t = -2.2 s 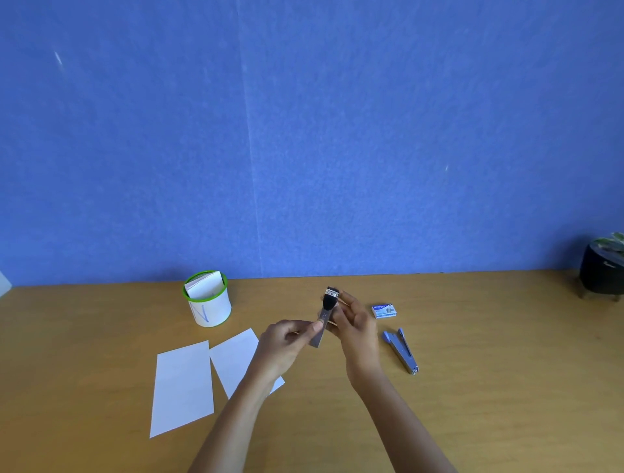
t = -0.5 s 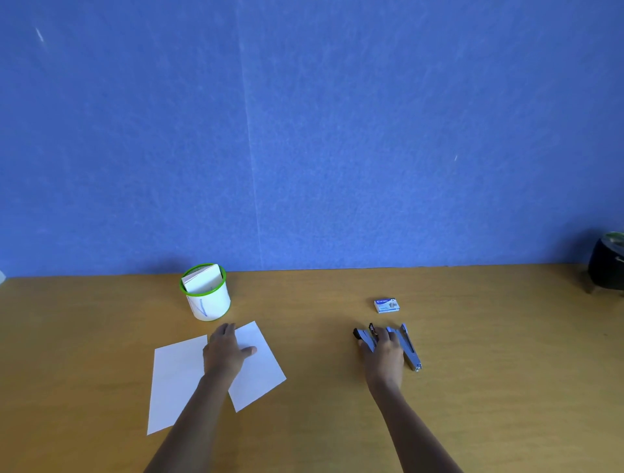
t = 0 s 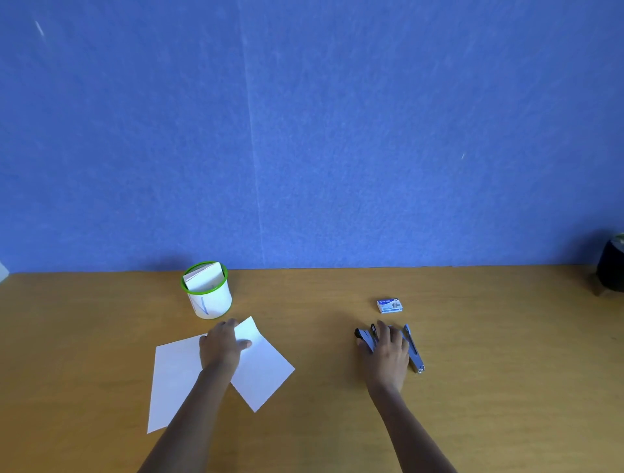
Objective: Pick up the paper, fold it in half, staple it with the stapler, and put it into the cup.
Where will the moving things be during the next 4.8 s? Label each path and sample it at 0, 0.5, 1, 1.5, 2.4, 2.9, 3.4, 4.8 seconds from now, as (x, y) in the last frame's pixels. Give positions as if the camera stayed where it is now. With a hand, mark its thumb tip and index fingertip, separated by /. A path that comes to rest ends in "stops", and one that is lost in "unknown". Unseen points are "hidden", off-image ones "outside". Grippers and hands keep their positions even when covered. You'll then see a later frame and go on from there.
metal stapler with black tip: (369, 341) (384, 351) stops
white sheet of paper: (255, 367) (306, 323) (314, 314) (308, 298) (339, 282) (363, 289) (360, 279) (353, 279)
left hand: (250, 336)/(234, 321) (275, 316)/(280, 324) (286, 313)/(293, 303) (296, 304)/(315, 299) (322, 284)/(341, 284) (335, 278)/(338, 271) (333, 267)/(336, 263) (326, 267)/(326, 262)
right hand: (363, 343)/(380, 325) (342, 321)/(336, 314) (342, 320)/(341, 298) (302, 318)/(319, 281) (334, 310)/(335, 272) (378, 273)/(367, 270) (376, 263)/(366, 260) (369, 254)/(364, 260)

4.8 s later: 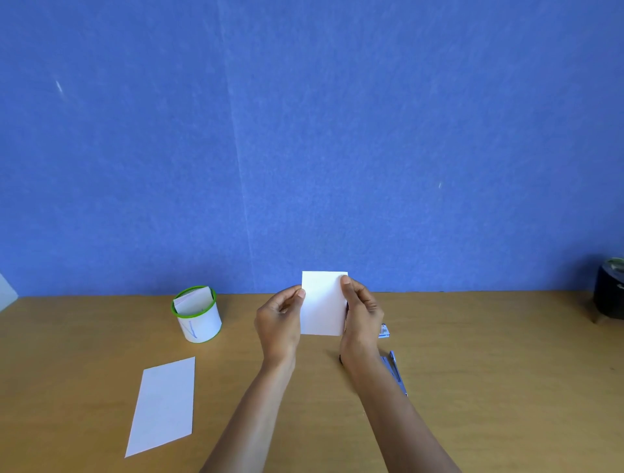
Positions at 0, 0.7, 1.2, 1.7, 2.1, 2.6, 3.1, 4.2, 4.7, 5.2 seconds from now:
white sheet of paper: (323, 303) (320, 302) (312, 319) (314, 323) (308, 305) (318, 311) (325, 314) (322, 291) (311, 289) (309, 291)
left hand: (302, 291)/(301, 286) (297, 289)/(297, 285) (321, 281)/(320, 278) (319, 282)/(320, 286) (298, 269)/(300, 273) (325, 302)/(331, 310) (324, 282)/(324, 278) (309, 286)/(295, 267) (293, 296)/(296, 293) (291, 295)/(291, 291)
right hand: (342, 279)/(336, 285) (336, 293)/(329, 295) (320, 295)/(315, 294) (325, 301)/(323, 306) (354, 324)/(355, 331) (334, 298)/(329, 294) (332, 288)/(330, 286) (338, 303)/(338, 302) (349, 331)/(358, 320) (356, 368)/(362, 354)

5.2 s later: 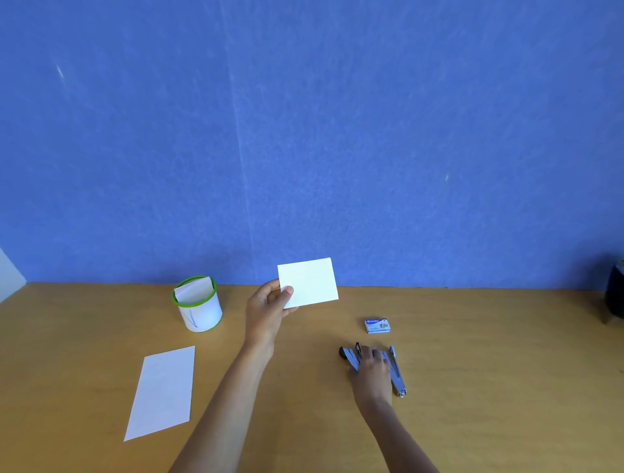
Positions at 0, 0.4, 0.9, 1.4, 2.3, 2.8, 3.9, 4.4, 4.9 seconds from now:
metal stapler with black tip: (354, 362) (333, 335) (321, 319) (324, 324) (324, 329) (323, 328) (340, 320) (356, 361) (358, 372)
white sheet of paper: (308, 283) (306, 282) (316, 285) (323, 283) (324, 284) (323, 284) (312, 289) (306, 286) (309, 284)
left hand: (290, 287)/(290, 283) (289, 287)/(290, 282) (297, 291)/(298, 284) (302, 293)/(304, 285) (333, 294)/(328, 293) (328, 296)/(328, 296) (311, 299)/(303, 288) (304, 296)/(297, 295) (299, 288)/(286, 268)
right hand: (354, 362)/(362, 348) (329, 330)/(320, 324) (320, 311)/(314, 308) (326, 294)/(318, 308) (317, 297)/(310, 306) (316, 299)/(317, 317) (341, 298)/(325, 299) (351, 358)/(362, 346) (344, 334)/(364, 301)

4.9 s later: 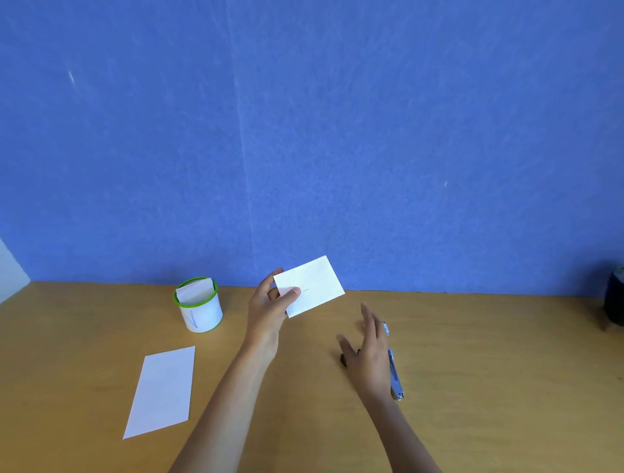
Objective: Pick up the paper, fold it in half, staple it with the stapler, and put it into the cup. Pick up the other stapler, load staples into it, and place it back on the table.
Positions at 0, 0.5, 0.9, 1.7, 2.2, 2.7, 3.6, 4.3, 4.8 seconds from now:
white sheet of paper: (309, 286) (325, 296) (325, 295) (320, 285) (307, 288) (307, 283) (194, 274) (204, 283) (210, 281)
left hand: (299, 289)/(287, 269) (287, 273)/(308, 293) (308, 281)/(319, 289) (289, 275)/(315, 276) (295, 274)/(308, 278) (300, 281)/(290, 273) (175, 269)/(184, 262) (190, 282)/(198, 269) (205, 289)/(200, 265)
right hand: (342, 336)/(363, 303) (337, 286)/(343, 281) (348, 274)/(344, 263) (335, 278)/(319, 275) (328, 281)/(330, 271) (323, 289)/(323, 289) (362, 341)/(359, 330) (382, 353)/(378, 340) (385, 353)/(382, 340)

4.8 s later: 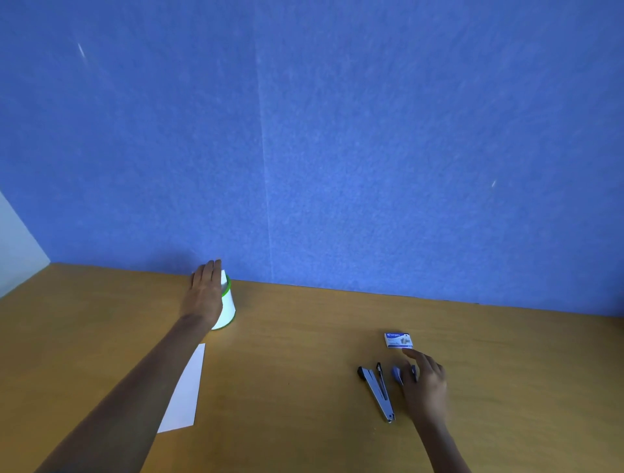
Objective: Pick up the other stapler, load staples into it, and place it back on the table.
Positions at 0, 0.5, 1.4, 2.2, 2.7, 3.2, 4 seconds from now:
metal stapler with blue tip: (403, 376) (404, 378) (370, 359) (353, 353) (360, 338) (376, 350) (345, 369)
left hand: (217, 285)/(214, 259) (234, 295)/(217, 281) (333, 338)/(332, 328) (347, 341)/(349, 331) (358, 341)/(364, 330) (353, 378)/(351, 367) (353, 341)/(360, 355)
right hand: (408, 369)/(405, 354) (411, 372)/(409, 358) (358, 352)/(374, 332) (358, 334)/(353, 320) (366, 323)/(353, 320) (411, 317)/(410, 315) (358, 325)/(357, 315)

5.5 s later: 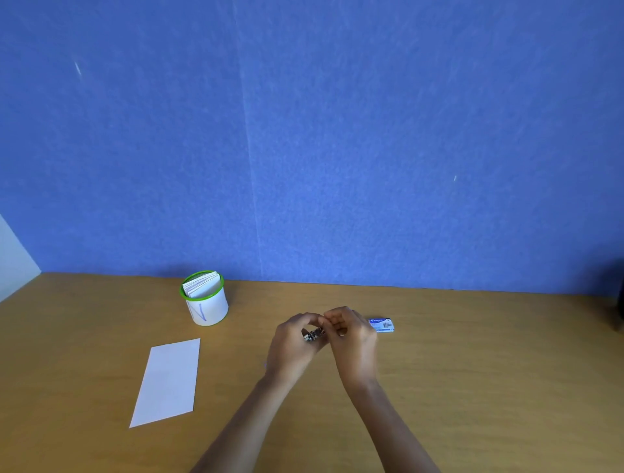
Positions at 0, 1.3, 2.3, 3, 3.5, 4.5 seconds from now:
metal stapler with blue tip: (315, 335) (292, 328) (266, 352) stops
small blue and white staple box: (381, 325) (377, 319) (322, 304) (316, 314) (317, 333) (312, 332)
left hand: (331, 333)/(329, 325) (301, 348)/(300, 342) (303, 301)/(313, 309) (322, 309)/(323, 302) (325, 322)/(325, 313) (321, 322)/(323, 312)
right hand: (325, 321)/(326, 321) (378, 332)/(386, 321) (320, 324)/(328, 294) (313, 331)/(328, 298) (328, 314)/(325, 301) (333, 317)/(329, 315)

